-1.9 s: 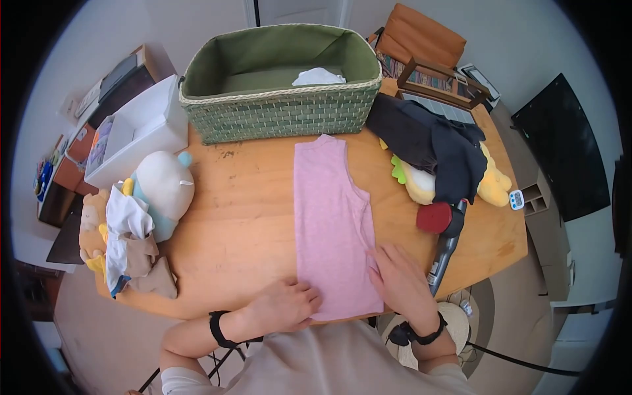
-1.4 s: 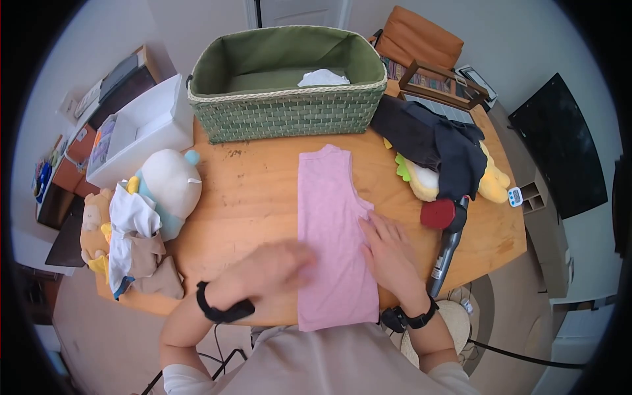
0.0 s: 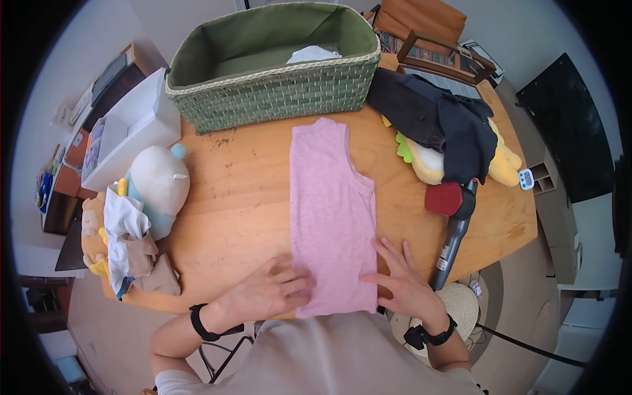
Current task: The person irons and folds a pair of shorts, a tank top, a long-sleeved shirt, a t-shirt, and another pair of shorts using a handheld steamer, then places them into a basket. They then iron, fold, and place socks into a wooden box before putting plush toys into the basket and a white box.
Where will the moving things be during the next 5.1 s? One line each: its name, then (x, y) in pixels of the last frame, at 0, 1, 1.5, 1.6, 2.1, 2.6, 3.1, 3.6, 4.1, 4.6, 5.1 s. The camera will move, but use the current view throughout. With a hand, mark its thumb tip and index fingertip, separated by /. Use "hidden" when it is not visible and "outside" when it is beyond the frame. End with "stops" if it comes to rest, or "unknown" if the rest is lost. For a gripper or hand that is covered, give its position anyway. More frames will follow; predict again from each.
pink tank top: (331, 221) (323, 236) (322, 232) (323, 229) (323, 228) (314, 262) (312, 271) (312, 270) (315, 270) (349, 223) (358, 247)
left hand: (291, 304)/(303, 299) (279, 278)/(282, 271) (299, 302)/(308, 274) (298, 299)/(307, 268) (287, 288)/(290, 277) (275, 309)/(283, 298) (264, 250)/(258, 236) (287, 273)/(286, 250) (293, 271)/(288, 260) (359, 281)/(377, 245) (282, 89)/(268, 67)
right hand: (379, 300)/(365, 282) (365, 263)/(369, 255) (352, 288)/(343, 265) (355, 280)/(350, 254) (359, 300)/(349, 265) (367, 298)/(359, 285) (349, 242)/(355, 223) (336, 266)/(337, 244) (341, 283)/(343, 269) (370, 247)/(341, 227) (368, 261)/(363, 237)

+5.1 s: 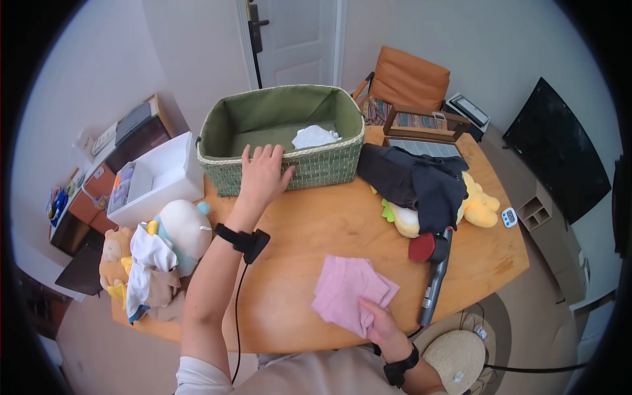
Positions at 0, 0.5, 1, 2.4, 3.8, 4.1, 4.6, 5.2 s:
pink tank top: (351, 291) (368, 297) (397, 305) (341, 230) (326, 135) stops
green woven basket: (281, 140) (285, 180) (288, 209) (290, 217) (292, 214) (295, 204) (290, 168) (287, 141)
left hand: (290, 167)/(279, 149) (310, 230)/(285, 223) (322, 282)/(296, 275) (305, 292)/(302, 272) (243, 297)/(246, 275) (256, 281)/(262, 259) (258, 224)/(263, 186) (260, 190)/(265, 149)
right hand: (358, 301)/(355, 283) (388, 302)/(377, 284) (424, 306)/(408, 276) (355, 237)/(351, 235) (384, 316)/(392, 280) (353, 310)/(365, 271) (337, 321)/(332, 293) (343, 321)/(339, 298)

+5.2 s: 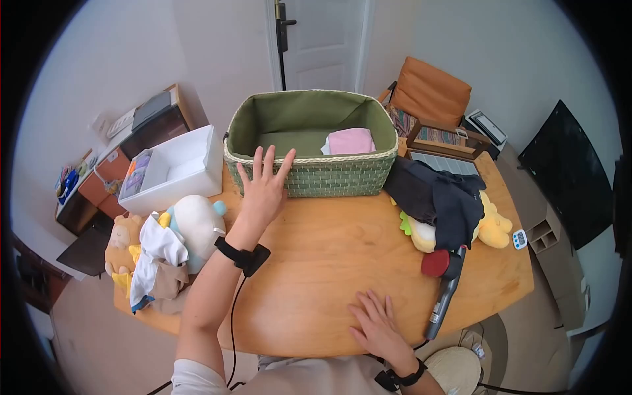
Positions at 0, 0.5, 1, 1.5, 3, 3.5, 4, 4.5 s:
long-sleeved burger shirt: (160, 265) (160, 265) (154, 270) (278, 242) (357, 279) (350, 280) (347, 286) (340, 272)
left hand: (281, 192)/(291, 151) (228, 255)/(221, 228) (136, 244)/(134, 236) (271, 333)/(282, 296) (277, 289)/(275, 291) (299, 288)/(294, 287) (310, 283)/(303, 304) (252, 239)/(260, 242)
right hand: (352, 330)/(351, 307) (350, 331)/(350, 309) (351, 331)/(352, 308) (311, 328)/(318, 295) (400, 302)/(405, 305) (337, 296)/(343, 285) (343, 301)/(349, 297) (441, 227)/(442, 228)

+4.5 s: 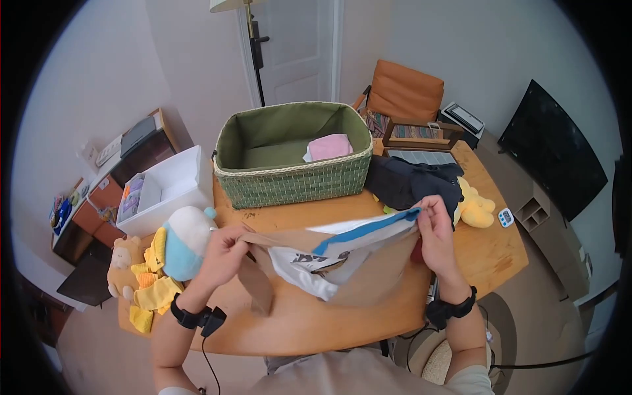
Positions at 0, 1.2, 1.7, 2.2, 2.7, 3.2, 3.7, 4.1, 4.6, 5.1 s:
long-sleeved burger shirt: (331, 262) (262, 279) (257, 255) (306, 263) (304, 242) (310, 168) (304, 188) (342, 239) (324, 324) (289, 282)
left hand: (248, 241)/(256, 243) (229, 230)/(220, 239) (195, 196)/(194, 198) (290, 244)/(285, 218) (282, 169)/(279, 182) (239, 139)/(244, 137) (204, 104)/(214, 106) (223, 215)/(213, 210) (151, 277)/(153, 289) (209, 255)/(194, 257)
right hand: (417, 209)/(418, 209) (274, 338)/(279, 291) (306, 246)/(308, 228) (316, 244)/(295, 199) (335, 163)/(328, 148) (376, 63)/(366, 49) (400, 88)/(382, 77) (427, 107)/(420, 111) (439, 335)/(408, 327) (360, 251)/(368, 235)

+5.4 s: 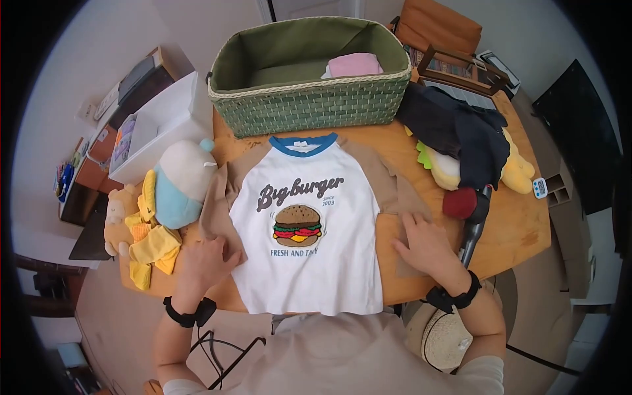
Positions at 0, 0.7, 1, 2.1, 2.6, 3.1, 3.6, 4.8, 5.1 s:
left hand: (234, 255)/(217, 256) (142, 232)/(147, 239) (236, 272)/(238, 256) (216, 284)/(213, 292) (212, 286)/(213, 294) (270, 313)/(264, 315) (381, 315)/(376, 309) (367, 314)/(372, 305) (327, 309)/(326, 301)
right hand: (397, 240)/(409, 224) (413, 262)/(423, 247) (412, 266)/(420, 253) (454, 241)/(460, 235) (468, 234)/(484, 227) (462, 234)/(470, 229) (463, 234)/(468, 229) (462, 244)/(471, 232) (470, 243)/(481, 230)

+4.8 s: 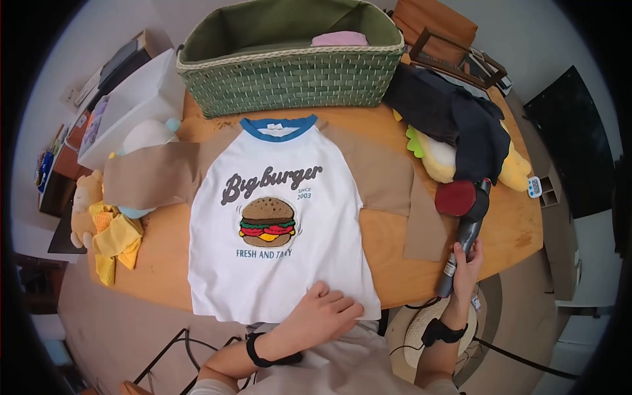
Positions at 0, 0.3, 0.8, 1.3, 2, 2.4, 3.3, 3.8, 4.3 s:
long-sleeved burger shirt: (272, 222) (273, 221) (276, 221) (277, 220) (289, 220) (280, 220) (273, 234) (280, 242) (280, 242)
black and red handheld steamer: (467, 229) (471, 232) (475, 226) (475, 226) (502, 267) (515, 284) (491, 263) (478, 252) (467, 226)
left hand: (347, 322)/(352, 312) (299, 318)/(298, 309) (165, 214)/(161, 207) (376, 275)/(370, 258) (439, 230)/(444, 219) (444, 234)/(453, 216) (340, 338)/(350, 330) (236, 253)/(230, 224) (202, 239)/(188, 200)
right hand: (455, 243)/(465, 231) (465, 242)/(476, 228) (416, 255)/(423, 243) (426, 252)/(433, 248) (482, 278)/(492, 260) (503, 299)/(501, 279) (481, 278)/(481, 254) (463, 271)/(470, 245) (455, 246)/(459, 222)

